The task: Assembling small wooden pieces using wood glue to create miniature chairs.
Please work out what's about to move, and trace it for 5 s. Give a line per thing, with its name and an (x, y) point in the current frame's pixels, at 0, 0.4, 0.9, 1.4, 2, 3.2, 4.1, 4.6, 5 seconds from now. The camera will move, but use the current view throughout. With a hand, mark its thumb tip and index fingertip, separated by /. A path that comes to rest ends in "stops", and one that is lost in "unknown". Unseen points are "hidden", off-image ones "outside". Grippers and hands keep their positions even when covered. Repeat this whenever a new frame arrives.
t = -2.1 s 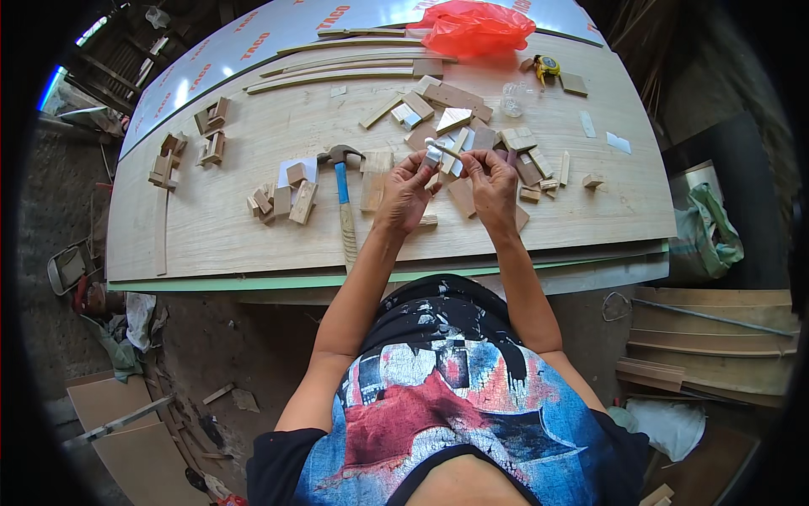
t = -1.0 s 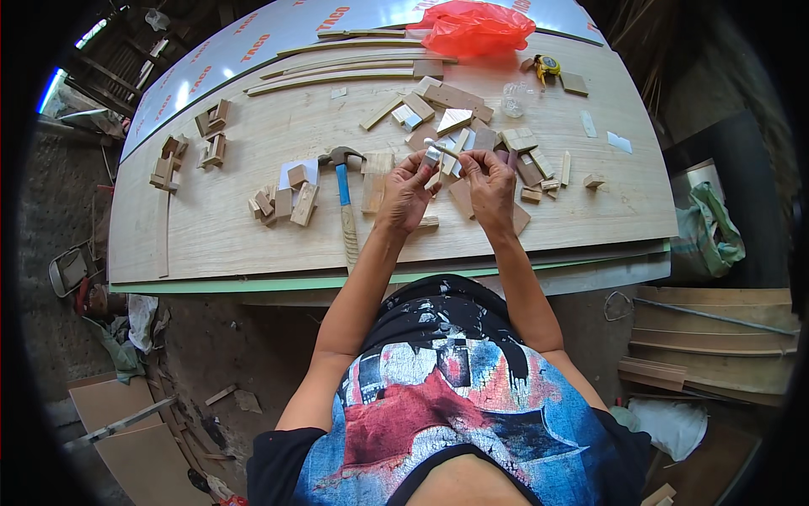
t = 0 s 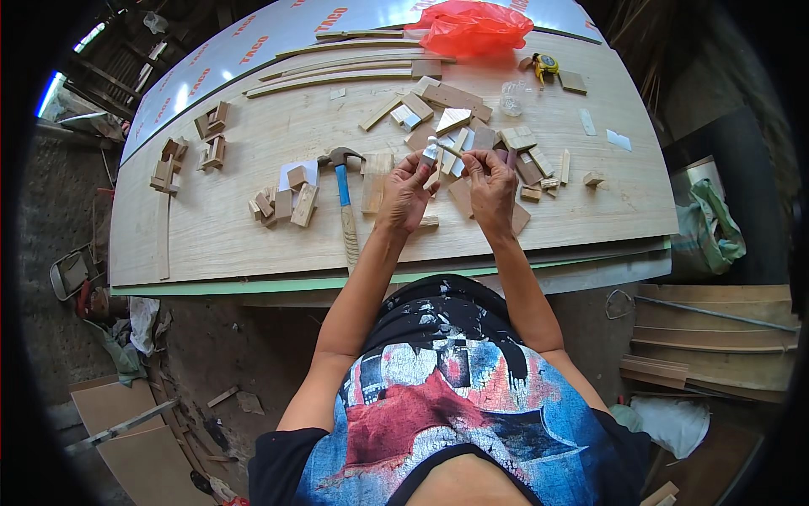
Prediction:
thin wooden glue stick: (447, 148) (442, 153) (448, 147) (446, 149) (434, 158) (440, 155) (435, 156) (443, 153) (494, 122)
small white-faced wooden block: (430, 154) (429, 157) (433, 154) (434, 155) (429, 164) (430, 161) (433, 163) (435, 156) (465, 132)
left hand: (425, 165)/(426, 154) (424, 166)/(424, 155) (427, 165)/(427, 152) (430, 164)/(429, 151) (429, 167)/(428, 158) (425, 166)/(429, 156) (430, 167)/(431, 157) (430, 163)/(432, 156) (460, 137)/(462, 132)
right hand: (465, 155)/(464, 158) (459, 158)/(459, 161) (463, 155)/(461, 158) (462, 153)/(461, 159) (452, 162)/(455, 165) (458, 160)/(459, 163) (453, 162)/(454, 165) (459, 160)/(461, 163) (507, 131)/(506, 137)

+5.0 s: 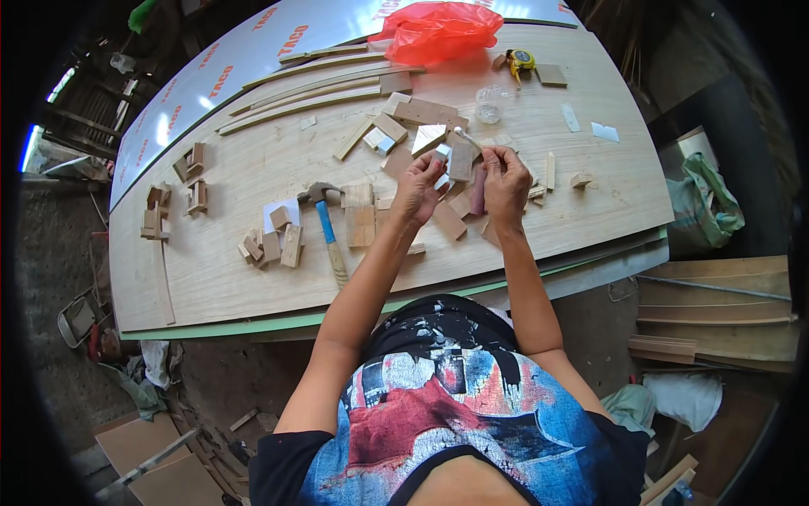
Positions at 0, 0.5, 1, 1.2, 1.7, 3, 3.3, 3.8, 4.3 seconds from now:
thin wooden glue stick: (470, 140) (500, 112) (483, 104) stops
small white-faced wooden block: (441, 153) (482, 122) (457, 126) (436, 151) (424, 205) (423, 242) stops
left hand: (437, 159)/(438, 153) (479, 126)/(478, 121) (453, 133)/(452, 127) (434, 154)/(434, 150) (421, 209)/(422, 210) (418, 230)/(418, 213) (429, 243)/(425, 211) (423, 240)/(413, 208) (407, 252)/(404, 219)
right hand: (485, 150)/(485, 155) (512, 118)/(513, 122) (496, 121)/(501, 124) (457, 175)/(464, 171) (421, 231)/(434, 216) (437, 239)/(432, 218) (436, 237)/(429, 217) (428, 227)/(433, 210) (428, 236)/(423, 218)

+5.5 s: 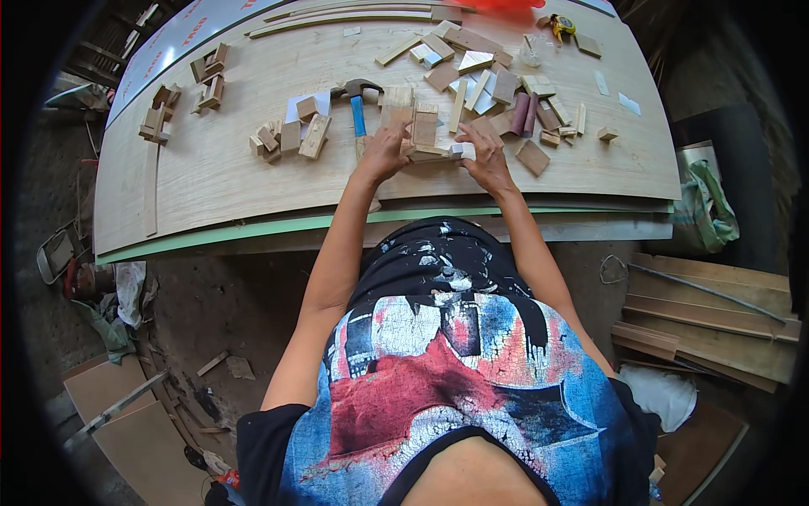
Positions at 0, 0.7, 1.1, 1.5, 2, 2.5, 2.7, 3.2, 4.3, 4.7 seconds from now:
left hand: (407, 163)/(410, 122) (404, 164)/(405, 135) (404, 164)/(406, 140) (404, 163)/(405, 140) (404, 160)/(405, 137) stops

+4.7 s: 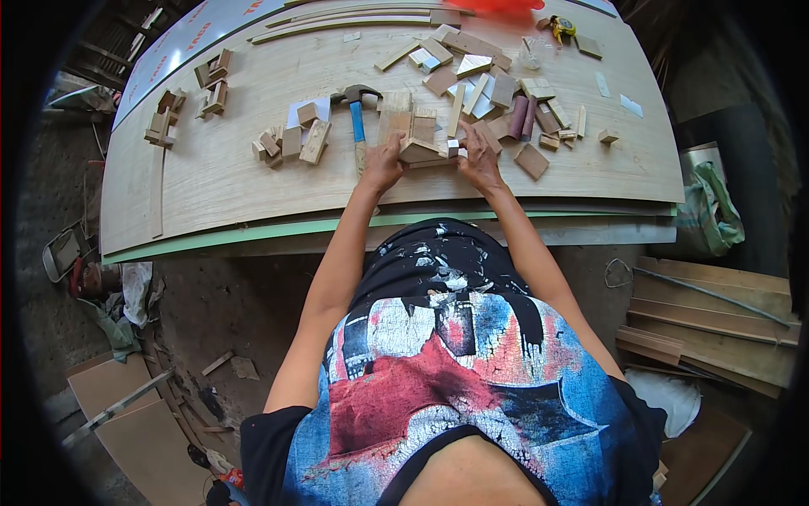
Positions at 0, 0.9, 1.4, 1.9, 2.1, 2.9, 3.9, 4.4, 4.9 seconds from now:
small white-faced wooden block: (456, 148) (458, 138) (462, 132) (468, 136) (467, 137) (468, 135) (469, 141) (462, 144) (468, 153)
left hand: (405, 163)/(403, 136) (414, 161)/(413, 134) (417, 156)/(411, 131) (421, 157)/(415, 134) (421, 157)/(414, 133) (421, 156)/(415, 131) (421, 157)/(414, 130) (417, 162)/(410, 132) (415, 169)/(417, 136)
right hand: (458, 157)/(461, 121) (461, 158)/(469, 128) (463, 147)/(474, 124) (462, 147)/(475, 125) (462, 148)/(475, 124) (463, 145)/(477, 121) (462, 156)/(476, 126) stops

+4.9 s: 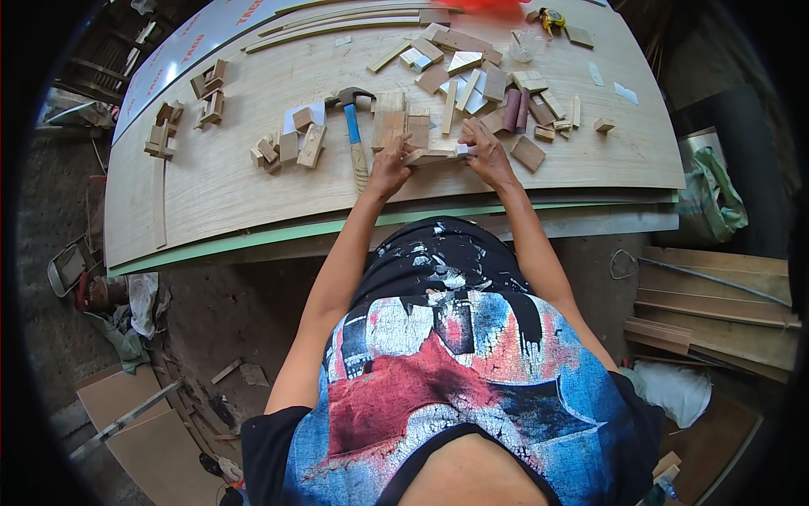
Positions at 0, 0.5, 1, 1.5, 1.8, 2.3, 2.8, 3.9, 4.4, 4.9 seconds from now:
right hand: (467, 154)/(465, 122) (460, 155)/(460, 118) (463, 154)/(463, 123) (463, 155)/(464, 120) (454, 163)/(464, 113) (446, 158)/(447, 119) (440, 154)/(443, 122) (442, 152)/(437, 136) (447, 147)/(442, 140) (437, 151)/(438, 148)

